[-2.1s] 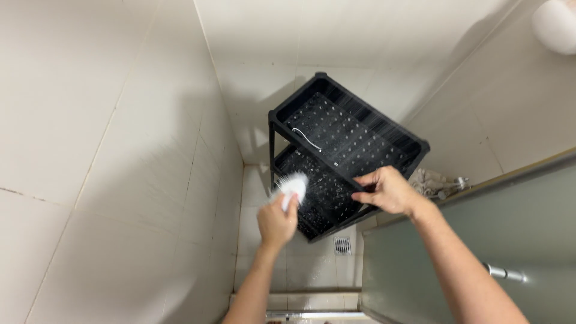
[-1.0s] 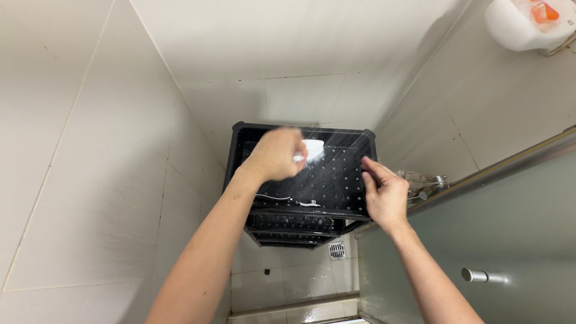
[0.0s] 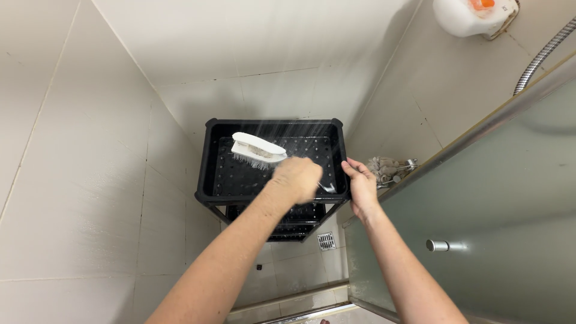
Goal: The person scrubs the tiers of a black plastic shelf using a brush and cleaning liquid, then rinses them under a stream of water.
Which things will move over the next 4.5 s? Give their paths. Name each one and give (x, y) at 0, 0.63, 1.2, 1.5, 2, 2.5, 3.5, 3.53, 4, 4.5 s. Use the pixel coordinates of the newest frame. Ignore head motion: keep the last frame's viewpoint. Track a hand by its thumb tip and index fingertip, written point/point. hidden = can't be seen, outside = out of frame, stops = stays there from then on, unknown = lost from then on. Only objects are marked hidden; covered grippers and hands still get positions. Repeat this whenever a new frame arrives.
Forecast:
black plastic tiered shelf: (273, 176) (268, 172) (264, 171) (273, 172) (280, 195) (280, 191) (274, 184) (275, 183) (279, 191) (310, 188)
white scrub brush: (257, 150) (257, 150) (257, 150) (257, 150) (257, 150) (257, 150) (257, 150) (257, 150) (268, 170) (311, 162)
thin black and white brush: (322, 185) (329, 184) (336, 183) (340, 182) (325, 106) (280, 122) (212, 147) (210, 144) (211, 147) (241, 139)
left hand: (305, 187)/(307, 184) (353, 184)/(351, 180) (347, 183)/(349, 178) (323, 185)/(319, 184) (300, 111)/(302, 113) (295, 121)/(297, 122) (194, 143)/(197, 144) (193, 145)/(196, 146) (200, 149)/(202, 152) (234, 147)/(237, 149)
right hand: (346, 163)/(343, 159) (348, 167)/(343, 163) (345, 169)/(340, 165) (339, 160)/(341, 156) (332, 165)/(332, 153) (334, 162)/(333, 150) (330, 168)/(339, 148) (322, 167)/(332, 145) (280, 180)/(269, 156) (320, 175)/(315, 148)

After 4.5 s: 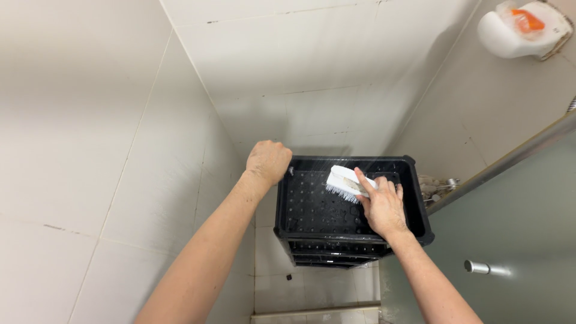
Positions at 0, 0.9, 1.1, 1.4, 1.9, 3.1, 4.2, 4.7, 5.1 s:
black plastic tiered shelf: (347, 209) (345, 213) (347, 212) (348, 211) (342, 210) (340, 212) (339, 221) stops
white scrub brush: (349, 184) (347, 187) (347, 187) (345, 186) (342, 184) (333, 186) (333, 208) (368, 219) (369, 231)
thin black and white brush: (289, 167) (279, 225) (290, 231) (295, 229) (287, 168) (260, 239) (335, 254) (321, 227) (319, 220)
left hand: (273, 164)/(276, 166) (265, 212)/(268, 211) (276, 230)/(279, 230) (281, 226)/(282, 222) (273, 166)/(273, 169) (251, 249)/(255, 240) (319, 252)/(322, 251) (302, 221)/(310, 217) (301, 212)/(303, 204)
right hand: (358, 197)/(355, 169) (356, 200)/(353, 172) (357, 200)/(352, 172) (355, 197)/(350, 170) (351, 198)/(345, 170) (348, 198)/(342, 169) (349, 211)/(344, 186) (381, 220)/(382, 201) (384, 233)/(382, 213)

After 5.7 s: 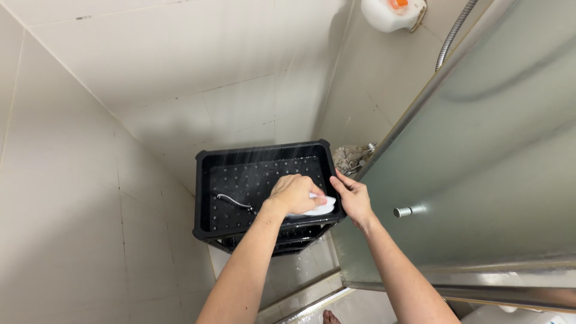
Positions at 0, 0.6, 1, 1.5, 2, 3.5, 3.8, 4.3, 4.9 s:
black plastic tiered shelf: (267, 196) (266, 193) (268, 194) (261, 191) (260, 183) (265, 183) (263, 181) (263, 189) (265, 183)
white scrub brush: (315, 205) (312, 214) (251, 250) (250, 219) (257, 209) (249, 198) (275, 201) (273, 197) (253, 189)
left hand: (323, 202)/(320, 195) (320, 212)/(318, 204) (271, 266)/(264, 258) (253, 212)/(247, 205) (263, 202)/(253, 196) (254, 195)/(246, 195) (278, 198)/(270, 194) (277, 191)/(269, 189) (262, 180)/(250, 180)
right hand: (333, 179)/(333, 171) (335, 174)/(331, 170) (337, 175)/(330, 170) (319, 175)/(315, 155) (280, 238)/(283, 225) (272, 228)/(286, 219) (269, 229)/(283, 221) (272, 226)/(285, 217) (281, 204)/(287, 201)

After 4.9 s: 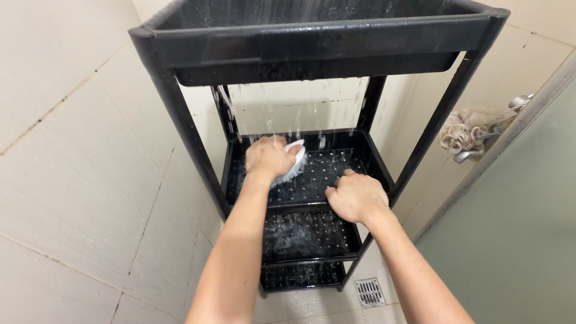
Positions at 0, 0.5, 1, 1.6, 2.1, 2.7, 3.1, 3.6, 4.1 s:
black plastic tiered shelf: (308, 148) (302, 156) (306, 152) (300, 151) (297, 150) (300, 156) (302, 151) (305, 149) (299, 156)
white scrub brush: (288, 162) (292, 168) (292, 172) (352, 131) (355, 101) (313, 146) (373, 151) (321, 151) (326, 157)
left hand: (304, 144)/(286, 148) (312, 153)/(298, 149) (311, 158)/(297, 154) (366, 137)/(358, 132) (370, 103)/(358, 103) (333, 158)/(324, 153) (394, 136)/(373, 147) (335, 144)/(313, 146) (338, 150)/(318, 154)
right hand: (331, 188)/(340, 192) (335, 182)/(343, 161) (353, 176)/(366, 157) (330, 192)/(340, 194) (335, 193)/(344, 192) (339, 188)/(349, 192) (336, 184)/(345, 195) (309, 215)/(349, 204) (303, 216)/(342, 208)

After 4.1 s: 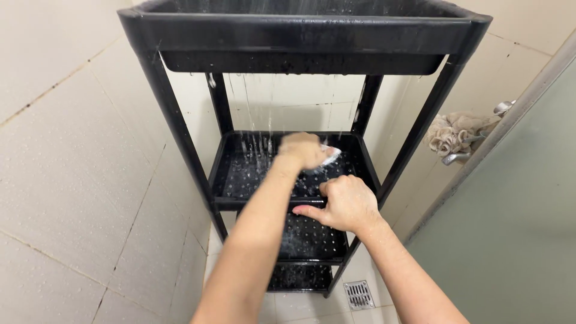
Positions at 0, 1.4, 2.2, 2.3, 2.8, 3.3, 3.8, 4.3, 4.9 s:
white scrub brush: (322, 157) (231, 152) (285, 137) (327, 142) (264, 159) (350, 133) (340, 178) (290, 177) (272, 135)
left hand: (334, 150)/(314, 154) (268, 148)/(265, 148) (299, 134)/(291, 134) (334, 144)/(326, 142) (275, 146)/(271, 159) (356, 151)/(359, 141) (367, 167)/(353, 176) (313, 173)/(289, 177) (278, 120)/(274, 119)
right hand: (296, 211)/(335, 206) (296, 217)/(339, 208) (297, 217)/(336, 206) (298, 216)/(337, 206) (296, 216)/(339, 207) (334, 167)/(346, 151) (367, 148)/(382, 125) (337, 159)/(346, 171) (323, 174)/(345, 195)

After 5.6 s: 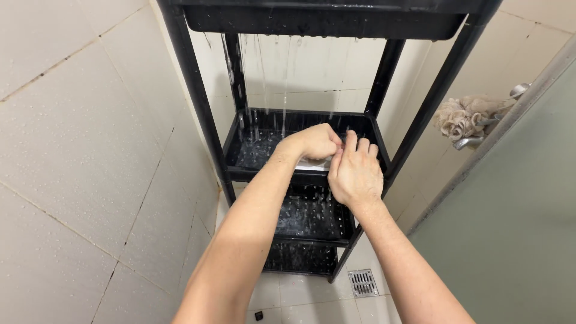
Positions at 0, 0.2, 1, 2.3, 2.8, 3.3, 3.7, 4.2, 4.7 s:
black plastic tiered shelf: (306, 142) (307, 139) (310, 142) (309, 155) (311, 153) (315, 152) (322, 143) (326, 146) (319, 151)
white scrub brush: (315, 163) (298, 160) (258, 138) (319, 197) (307, 196) (313, 136) (339, 35) (261, 67) (317, 49)
left hand: (336, 151)/(337, 157) (310, 151)/(307, 154) (264, 156)/(264, 157) (339, 205)/(332, 204) (319, 195)/(309, 194) (314, 125)/(304, 129) (344, 50)/(345, 43) (269, 63)/(267, 66) (329, 69)/(337, 59)
right hand: (337, 151)/(351, 132) (342, 154)/(354, 143) (342, 157)/(354, 171) (339, 163)/(350, 168) (341, 163)/(351, 168) (339, 160)/(350, 169) (339, 158)/(350, 162) stops

